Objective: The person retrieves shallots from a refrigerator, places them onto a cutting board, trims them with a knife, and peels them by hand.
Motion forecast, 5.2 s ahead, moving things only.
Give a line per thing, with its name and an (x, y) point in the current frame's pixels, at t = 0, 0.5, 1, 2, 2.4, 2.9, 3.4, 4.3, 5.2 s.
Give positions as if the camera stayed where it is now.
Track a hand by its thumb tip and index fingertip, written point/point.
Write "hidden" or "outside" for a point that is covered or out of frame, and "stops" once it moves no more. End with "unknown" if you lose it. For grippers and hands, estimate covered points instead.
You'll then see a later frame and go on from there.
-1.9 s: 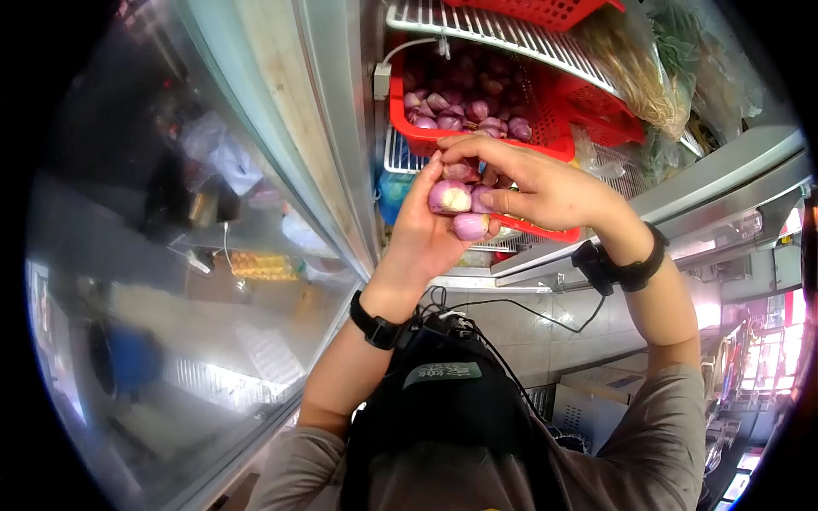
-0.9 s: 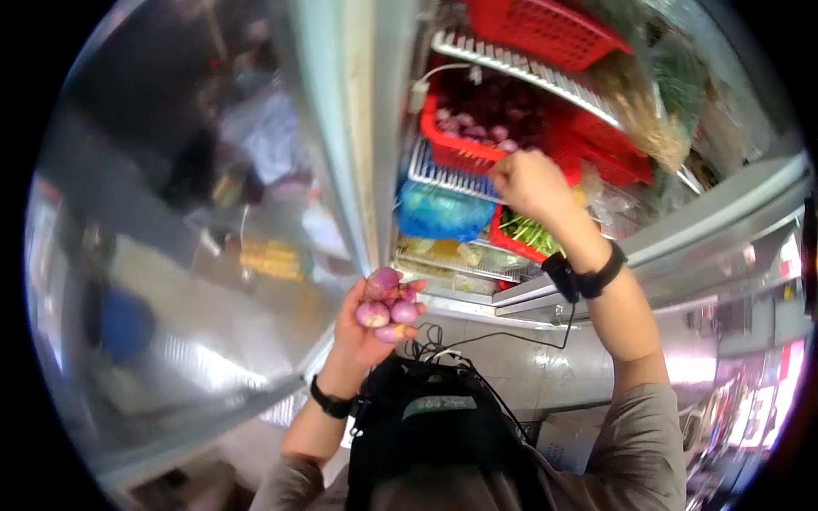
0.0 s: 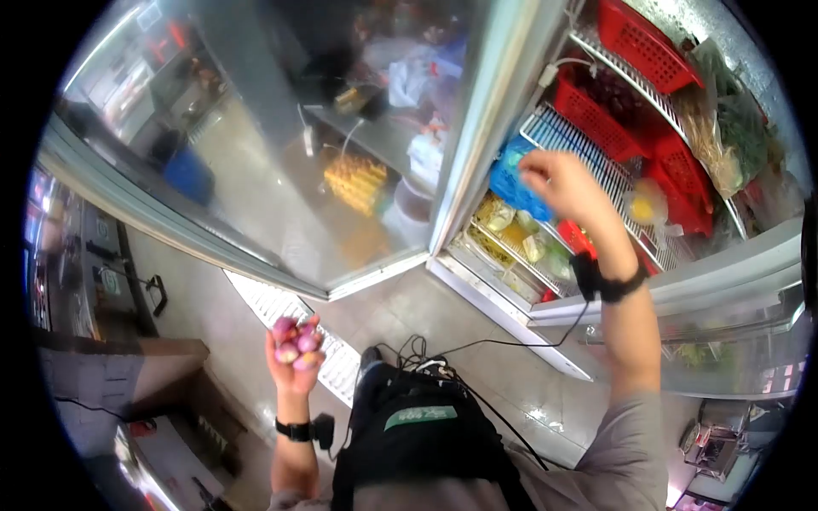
handful of purple shallots: (297, 344) (208, 336) (203, 342) (373, 303) (423, 341) (558, 398) (647, 424) (705, 435) (691, 507)
glass refrigerator door: (281, 141) (261, 140) (262, 111) (433, 306) (609, 279) (614, 229) hidden hidden hidden
left hand: (266, 330)/(290, 323) (188, 328)/(196, 322) (181, 333)/(188, 338) (365, 298)/(380, 299) (439, 334)/(440, 347) (586, 390)/(578, 404) (659, 426)/(652, 429) (716, 434)/(711, 440) (698, 510)/outside
right hand: (524, 179)/(522, 172) (184, 299)/(166, 261) (199, 322)/(199, 300) (419, 508)/(433, 501) (588, 456)/(598, 451) (672, 333)/(670, 335) (711, 405)/(707, 399) (720, 468)/(718, 466) outside

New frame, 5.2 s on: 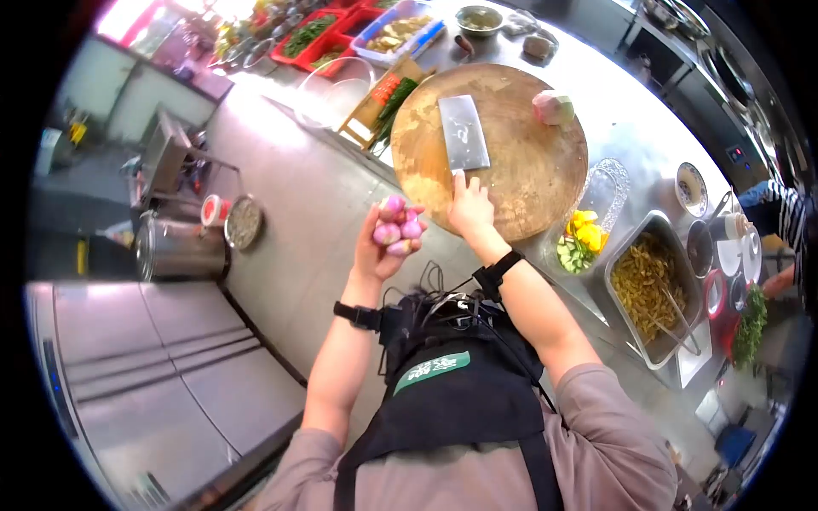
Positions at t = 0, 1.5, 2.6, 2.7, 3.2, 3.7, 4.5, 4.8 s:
handful of purple shallots: (397, 226) (471, 152) stops
steel cleaver: (463, 134) (502, 126) (561, 166) (562, 166) (574, 167) (576, 167) (574, 162) (584, 182)
left hand: (369, 207)/(402, 203) (451, 133)/(453, 127) (492, 215)/(505, 203) (492, 218)/(503, 208) (498, 213)/(507, 202) (497, 212)/(507, 203) (501, 209)/(511, 204) (516, 206)/(517, 202)
right hand: (453, 204)/(461, 174) (498, 235)/(513, 221) (531, 249)/(540, 242) (532, 253)/(540, 244) (523, 271)/(530, 256) (528, 281)/(533, 270) (530, 261)/(535, 257) (527, 267)/(531, 274)

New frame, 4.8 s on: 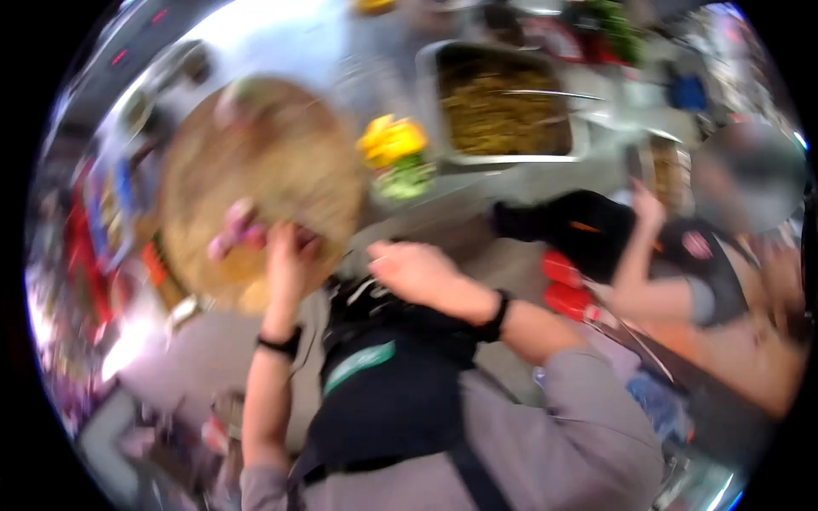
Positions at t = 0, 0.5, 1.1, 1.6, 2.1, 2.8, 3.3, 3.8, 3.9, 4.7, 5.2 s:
steel cleaver: (310, 231) (316, 249) (302, 245) (304, 248) (320, 243) (318, 250) (320, 252) (317, 249) (317, 249) (307, 197) (322, 190)
small purple shallot: (303, 239) (291, 256) (303, 247) (304, 253) (305, 252) (306, 251) (307, 253) (306, 254) (306, 252) (299, 244) (298, 244)
left hand: (308, 232)/(304, 225) (297, 251)/(290, 241) (302, 251)/(295, 242) (303, 248)/(294, 237) (307, 252)/(295, 235) (304, 249)/(296, 242) (306, 250)/(297, 243) (305, 250)/(296, 243) (304, 249)/(295, 242) (303, 251)/(287, 247) (287, 207)/(277, 189)
right hand: (377, 267)/(387, 260) (369, 281)/(371, 275) (379, 283)/(376, 265) (385, 280)/(380, 263) (390, 280)/(392, 271) (396, 286)/(390, 270) (399, 288)/(391, 269) (399, 287)/(390, 267) (399, 286)/(391, 266) (381, 245)/(378, 231) (374, 239)/(384, 250)

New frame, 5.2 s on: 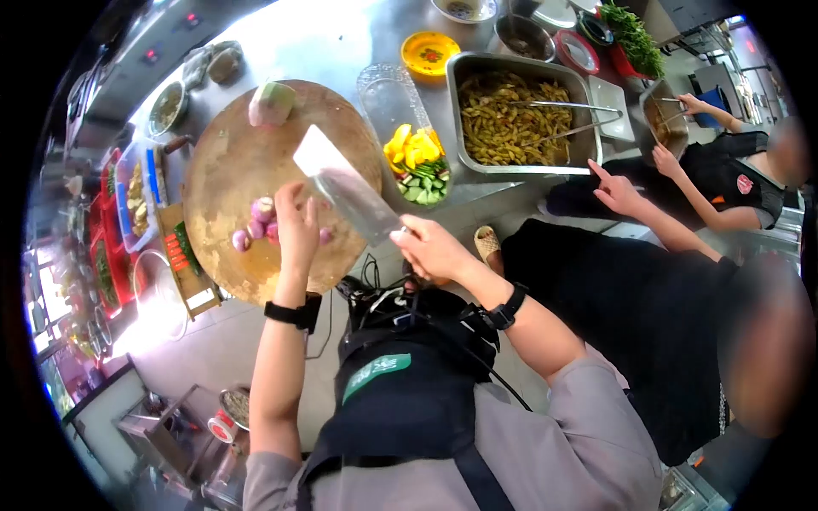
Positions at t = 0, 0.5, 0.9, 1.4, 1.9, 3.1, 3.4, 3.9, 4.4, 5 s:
steel cleaver: (348, 187) (373, 167) (356, 223) (337, 210) (344, 212) (301, 279) (299, 286) (293, 279) (359, 238) (486, 214)
small purple shallot: (325, 235) (325, 235) (322, 237) (309, 255) (325, 237) (285, 274) (286, 272) (285, 268) (299, 260) (411, 118)
left hand: (314, 200)/(306, 182) (309, 180)/(311, 177) (324, 242)/(317, 229) (303, 265)/(296, 250) (328, 246)/(319, 233) (288, 288)/(276, 283) (289, 284)/(280, 282) (289, 285)/(279, 281) (307, 272)/(306, 262) (411, 129)/(412, 124)
right hand: (393, 236)/(402, 248) (414, 218)/(417, 225) (417, 254)/(425, 251) (395, 251)/(399, 239) (397, 258)/(400, 243) (371, 309)/(367, 292) (366, 314)/(362, 298) (357, 311)/(354, 297) (417, 309)/(415, 289) (522, 282)/(517, 270)

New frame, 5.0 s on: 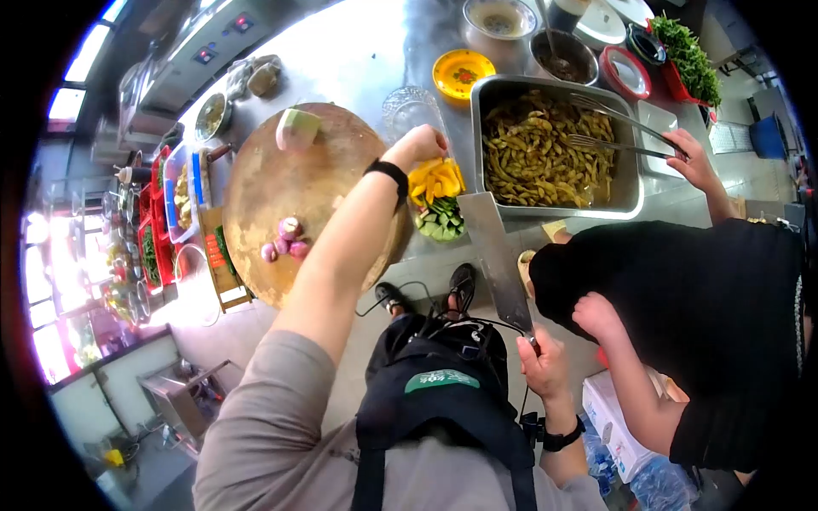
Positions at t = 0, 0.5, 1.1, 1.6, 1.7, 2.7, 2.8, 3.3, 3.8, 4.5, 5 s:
steel cleaver: (496, 262) (498, 238) (377, 260) (286, 294) (287, 293) (279, 296) (277, 296) (268, 271) (284, 285) (277, 298) (258, 276)
small purple shallot: (268, 252) (268, 252) (269, 251) (293, 283) (288, 286) (293, 285) (294, 285) (291, 287) (288, 290) (293, 287) (294, 283)
left hand: (440, 156)/(442, 151) (450, 159)/(445, 156) (260, 254)/(256, 244) (287, 298)/(270, 288) (280, 301)/(263, 290) (282, 297)/(275, 286) (282, 297)/(275, 287) (279, 295)/(269, 290) (276, 304)/(269, 293) (279, 298)/(273, 289) (284, 299)/(268, 289)
right hand: (520, 339)/(520, 325) (530, 323)/(531, 306) (430, 328)/(432, 309) (324, 340)/(327, 327) (322, 337)/(325, 323) (323, 329)/(323, 316) (321, 327)/(321, 314) (306, 302)/(306, 289) (319, 322)/(324, 312) (315, 341)/(319, 327) (297, 318)/(303, 310)

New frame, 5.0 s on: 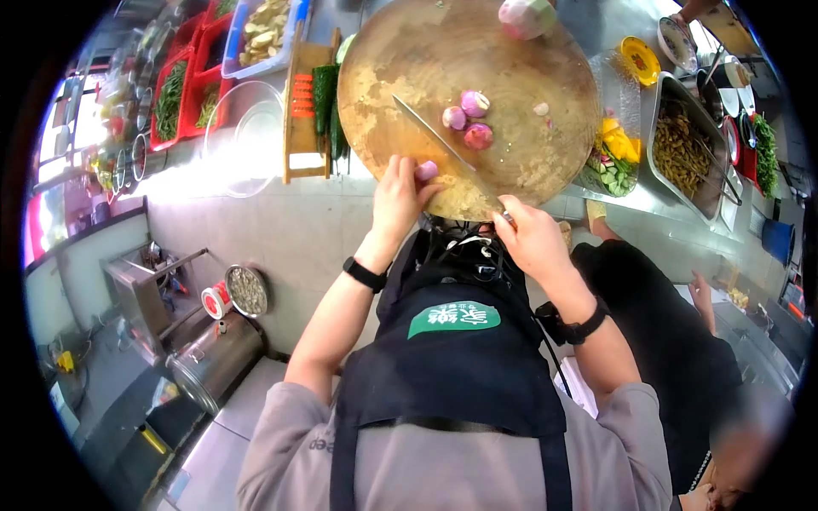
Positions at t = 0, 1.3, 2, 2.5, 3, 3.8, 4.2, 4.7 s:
steel cleaver: (441, 143) (436, 181) (427, 185) (425, 172) (503, 146) (541, 196) (511, 203) (454, 212)
small purple shallot: (426, 170) (422, 170) (423, 167) (423, 167) (419, 162) (559, 191) (460, 146) (452, 175)
left hand: (427, 186)/(414, 166) (420, 185)/(417, 168) (419, 181)/(412, 171) (417, 183)/(410, 172) (412, 159)/(419, 143) (554, 189)/(555, 162) (469, 143)/(464, 134) (452, 165)/(455, 154)
right hand: (496, 217)/(504, 209) (487, 257)/(495, 249) (483, 265)/(493, 258) (467, 241)/(476, 233) (538, 246)/(548, 228) (580, 233)/(574, 212) (572, 234)/(557, 219) (514, 253)/(498, 238)

